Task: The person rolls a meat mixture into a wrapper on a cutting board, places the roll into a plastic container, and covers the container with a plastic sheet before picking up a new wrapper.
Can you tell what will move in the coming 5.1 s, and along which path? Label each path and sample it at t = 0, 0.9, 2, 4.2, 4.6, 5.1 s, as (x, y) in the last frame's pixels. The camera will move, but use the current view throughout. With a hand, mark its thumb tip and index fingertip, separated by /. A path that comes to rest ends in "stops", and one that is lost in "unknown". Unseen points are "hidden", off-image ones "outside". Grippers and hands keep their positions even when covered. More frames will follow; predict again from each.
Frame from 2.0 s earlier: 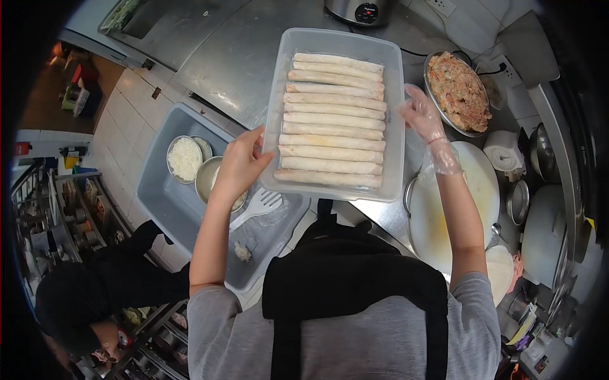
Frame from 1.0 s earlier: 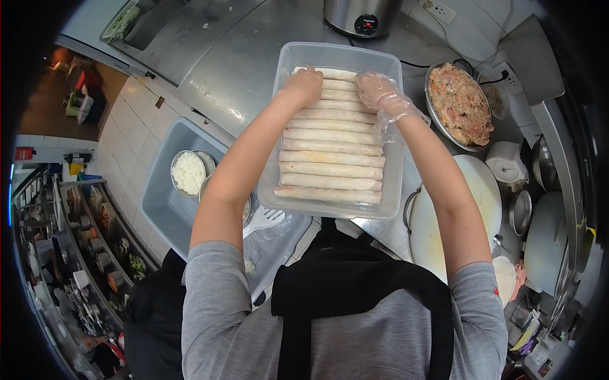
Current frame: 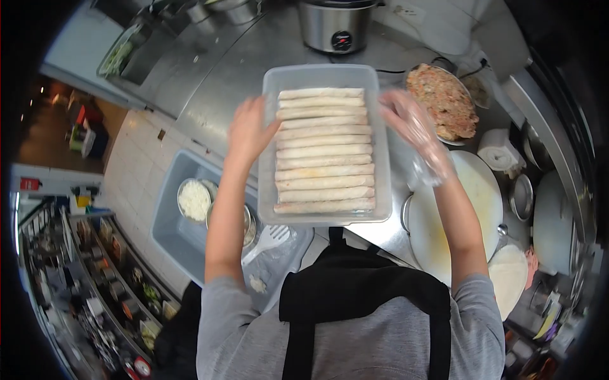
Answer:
clear plastic sheet: hidden hidden hidden hidden (527, 259) (372, 99)
left hand: (272, 119)/(261, 94) (492, 187)/(496, 163) unknown
right hand: (382, 110)/(385, 99) (525, 297)/(523, 299) (549, 324)/(549, 324) unknown

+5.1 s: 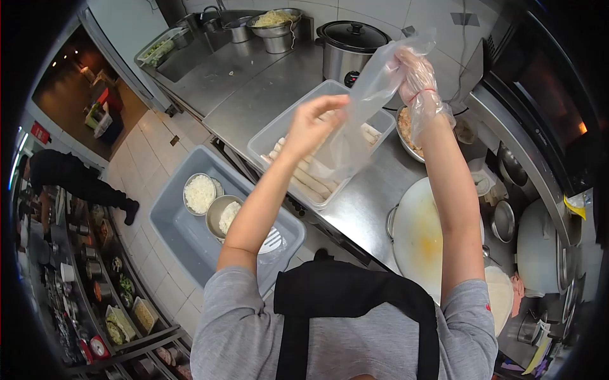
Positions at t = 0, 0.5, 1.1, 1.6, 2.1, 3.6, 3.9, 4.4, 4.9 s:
clear plastic sheet: (366, 109) (335, 108) (334, 106) (325, 143) (325, 152) (320, 156) (320, 162) stops
left hand: (347, 118)/(342, 93) (299, 55)/(303, 61) (289, 86)/(292, 85) (289, 123)/(287, 116) (293, 131)/(295, 122) (287, 173)/(285, 172) (335, 119)/(336, 118) (336, 104)/(338, 99) (335, 106)/(341, 104)
right hand: (400, 46)/(397, 45) (388, 109)/(388, 104) (406, 98)/(405, 97) (385, 125)/(387, 125) (380, 129)/(384, 127) (336, 117)/(335, 111) (345, 132)/(347, 129) (352, 137)/(354, 130) (334, 146)/(332, 133)

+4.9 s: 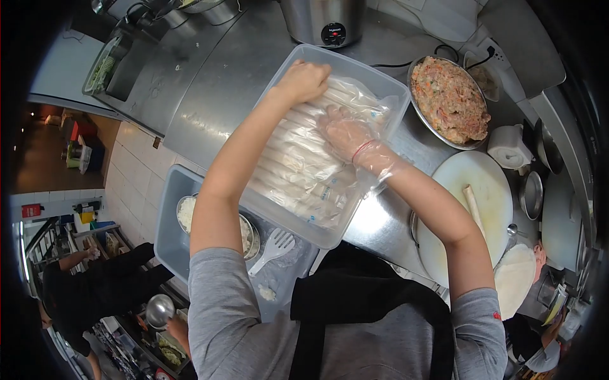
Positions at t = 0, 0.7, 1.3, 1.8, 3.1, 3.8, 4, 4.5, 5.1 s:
clear plastic sheet: (317, 152) (318, 151) (319, 142) (320, 138) (316, 150) stops
wrapped spring roll: (475, 214) (475, 214) (475, 214) (475, 214) (474, 221) (329, 86) (335, 82) (338, 81) (356, 92)
left hand: (318, 79)/(326, 73) (320, 91)/(318, 82) (294, 182)/(296, 178) (287, 209)/(289, 205) (466, 206)/(476, 199) (286, 82)/(293, 76) (301, 73)/(306, 70) (302, 101)/(309, 90) (360, 143)/(364, 121)
right hand: (329, 140)/(323, 122) (356, 101)/(361, 92) (334, 204)/(336, 197) (324, 222)/(326, 210) (479, 248)/(485, 232) (366, 98)/(362, 92) (362, 90)/(362, 85) (378, 86)/(379, 87) (514, 229)/(514, 229)

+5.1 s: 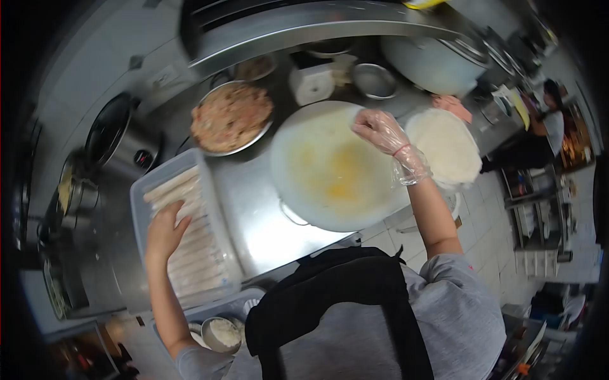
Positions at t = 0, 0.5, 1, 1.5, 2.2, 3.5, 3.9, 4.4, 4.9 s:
left hand: (187, 217)/(181, 202) (406, 174)/(404, 171) (421, 166)/(416, 162) (415, 140)/(418, 142) (447, 165)/(443, 144) (428, 146)/(441, 153) (430, 170)/(428, 164) (439, 166)/(435, 161) (445, 172)/(440, 166)
right hand: (356, 127)/(361, 126) (433, 177)/(434, 161) (434, 165)/(432, 159) (458, 161)/(450, 159) (454, 150)/(454, 151) (475, 150)/(473, 145) (456, 175)/(459, 165) (447, 172)/(446, 173) (449, 168)/(447, 170)

